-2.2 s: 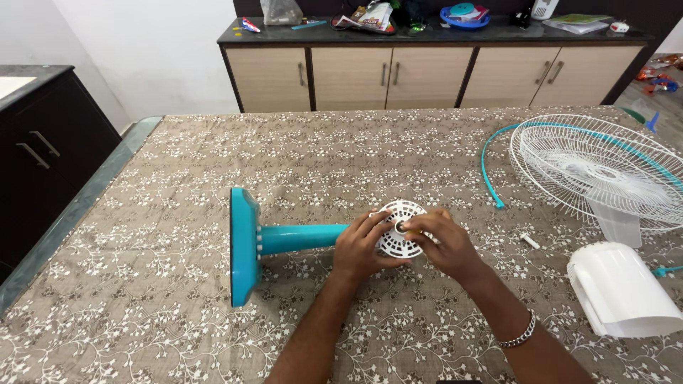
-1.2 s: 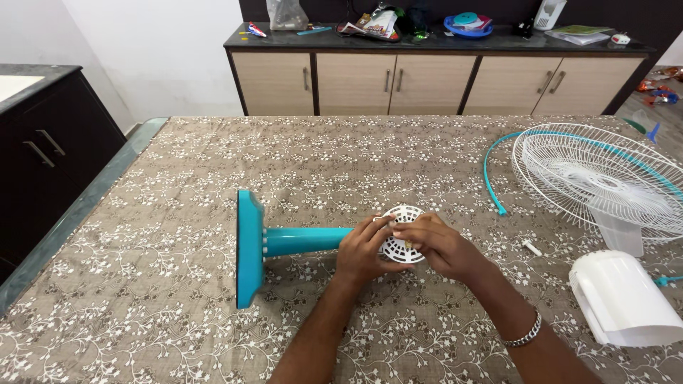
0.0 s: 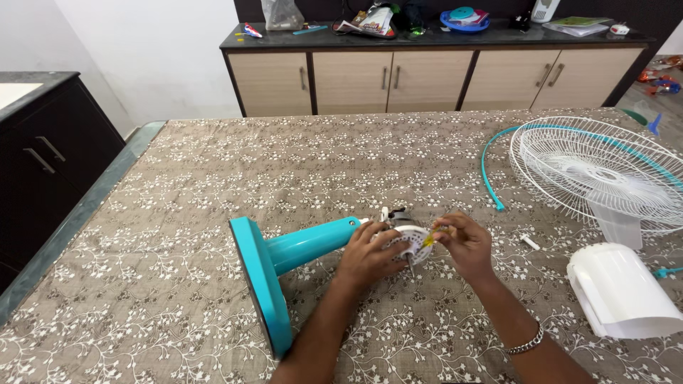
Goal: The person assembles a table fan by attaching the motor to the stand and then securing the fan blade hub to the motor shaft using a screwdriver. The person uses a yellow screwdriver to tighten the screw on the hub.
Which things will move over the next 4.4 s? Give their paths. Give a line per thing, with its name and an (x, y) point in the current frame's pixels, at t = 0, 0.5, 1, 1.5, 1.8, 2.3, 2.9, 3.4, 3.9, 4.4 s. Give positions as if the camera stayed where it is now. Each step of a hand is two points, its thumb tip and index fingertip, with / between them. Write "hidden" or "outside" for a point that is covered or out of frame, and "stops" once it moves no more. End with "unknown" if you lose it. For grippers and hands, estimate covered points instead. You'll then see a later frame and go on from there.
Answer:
teal fan stand with white motor head: (312, 244) (311, 242) (306, 233) (309, 232) (308, 233) (311, 231) (311, 230) (315, 236) (310, 234) (308, 235)
yellow screwdriver: (431, 239) (431, 241) (431, 243) (434, 244) (455, 252) (492, 267) stops
small metal screw: hidden hidden hidden hidden hidden hidden hidden hidden (436, 206) (423, 220)
left hand: (408, 267)/(408, 245) (408, 259)/(407, 254) (402, 237)/(399, 232) (400, 233)/(397, 226) (398, 228)/(396, 222) (399, 223)/(397, 218) (398, 223)/(396, 217) (404, 232)/(400, 226) stops
right hand: (434, 237)/(435, 225) (443, 228)/(437, 220) (400, 273)/(425, 212) (401, 271)/(419, 209) (460, 242)/(457, 218) (496, 242)/(493, 233) (501, 236)/(497, 230) (490, 238)/(498, 237) (446, 208)/(437, 208) (425, 222)/(420, 221)

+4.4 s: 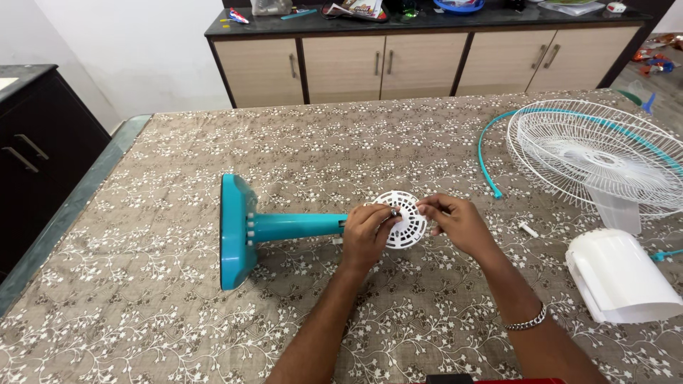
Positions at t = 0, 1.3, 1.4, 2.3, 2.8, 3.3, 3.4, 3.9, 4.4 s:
small metal screw: (418, 207) (431, 213) (426, 216) (423, 224) (418, 232) stops
left hand: (399, 220)/(394, 212) (405, 233)/(405, 227) stops
right hand: (421, 209)/(416, 208) (430, 219)/(429, 216) (428, 221)/(426, 216) (425, 230)/(424, 225) (423, 239)/(423, 233) stops

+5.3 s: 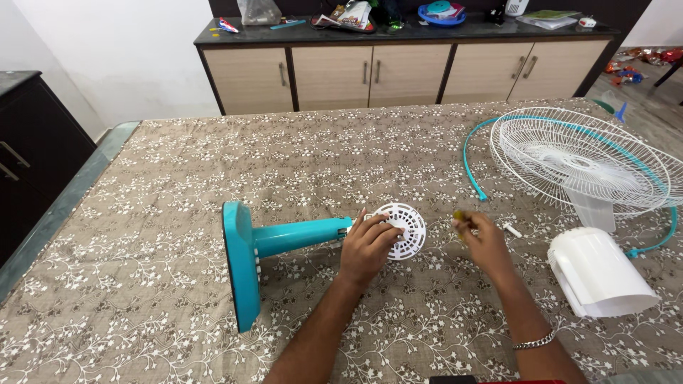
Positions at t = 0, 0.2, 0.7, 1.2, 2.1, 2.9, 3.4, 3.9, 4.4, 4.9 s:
yellow screwdriver: (461, 219) (466, 218) (438, 227) (427, 232) (415, 231) (418, 230) (416, 229) (417, 224) (414, 230) (415, 234)
right hand: (455, 223)/(458, 220) (475, 214)/(472, 209) (438, 229)/(442, 221) (424, 237)/(423, 225) (421, 250)/(413, 236) (418, 244)/(414, 238) (418, 241)/(415, 232) (417, 234)/(417, 225) (410, 245)/(411, 237) (407, 252)/(410, 244)

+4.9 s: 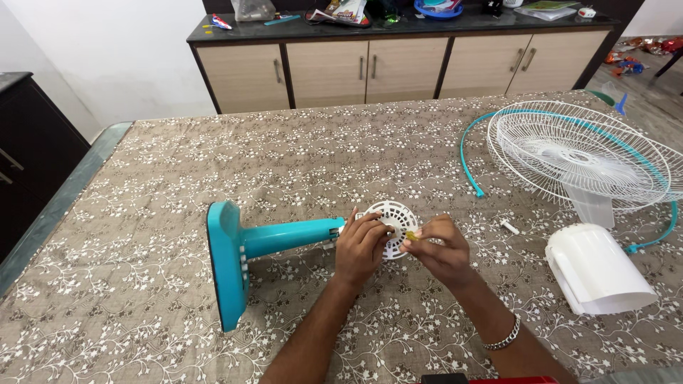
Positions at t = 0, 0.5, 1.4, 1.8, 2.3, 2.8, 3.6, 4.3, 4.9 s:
yellow screwdriver: (411, 236) (413, 231) (411, 229) (409, 229) (407, 229) (472, 207) hidden hidden hidden
left hand: (391, 235)/(387, 228) (392, 235)/(388, 229) (389, 236)/(390, 231) (388, 234)/(388, 229) (386, 232)/(388, 227) (390, 231)/(389, 224) (389, 230)/(376, 214) (389, 232)/(375, 216) (387, 231)/(367, 206)
right hand: (404, 254)/(407, 245) (413, 246)/(412, 237) (415, 243)/(414, 237) (410, 241)/(413, 236) (403, 239)/(410, 233) (479, 196)/(477, 190) (491, 222)/(488, 219) (473, 211)/(472, 211) (403, 235)/(391, 231)

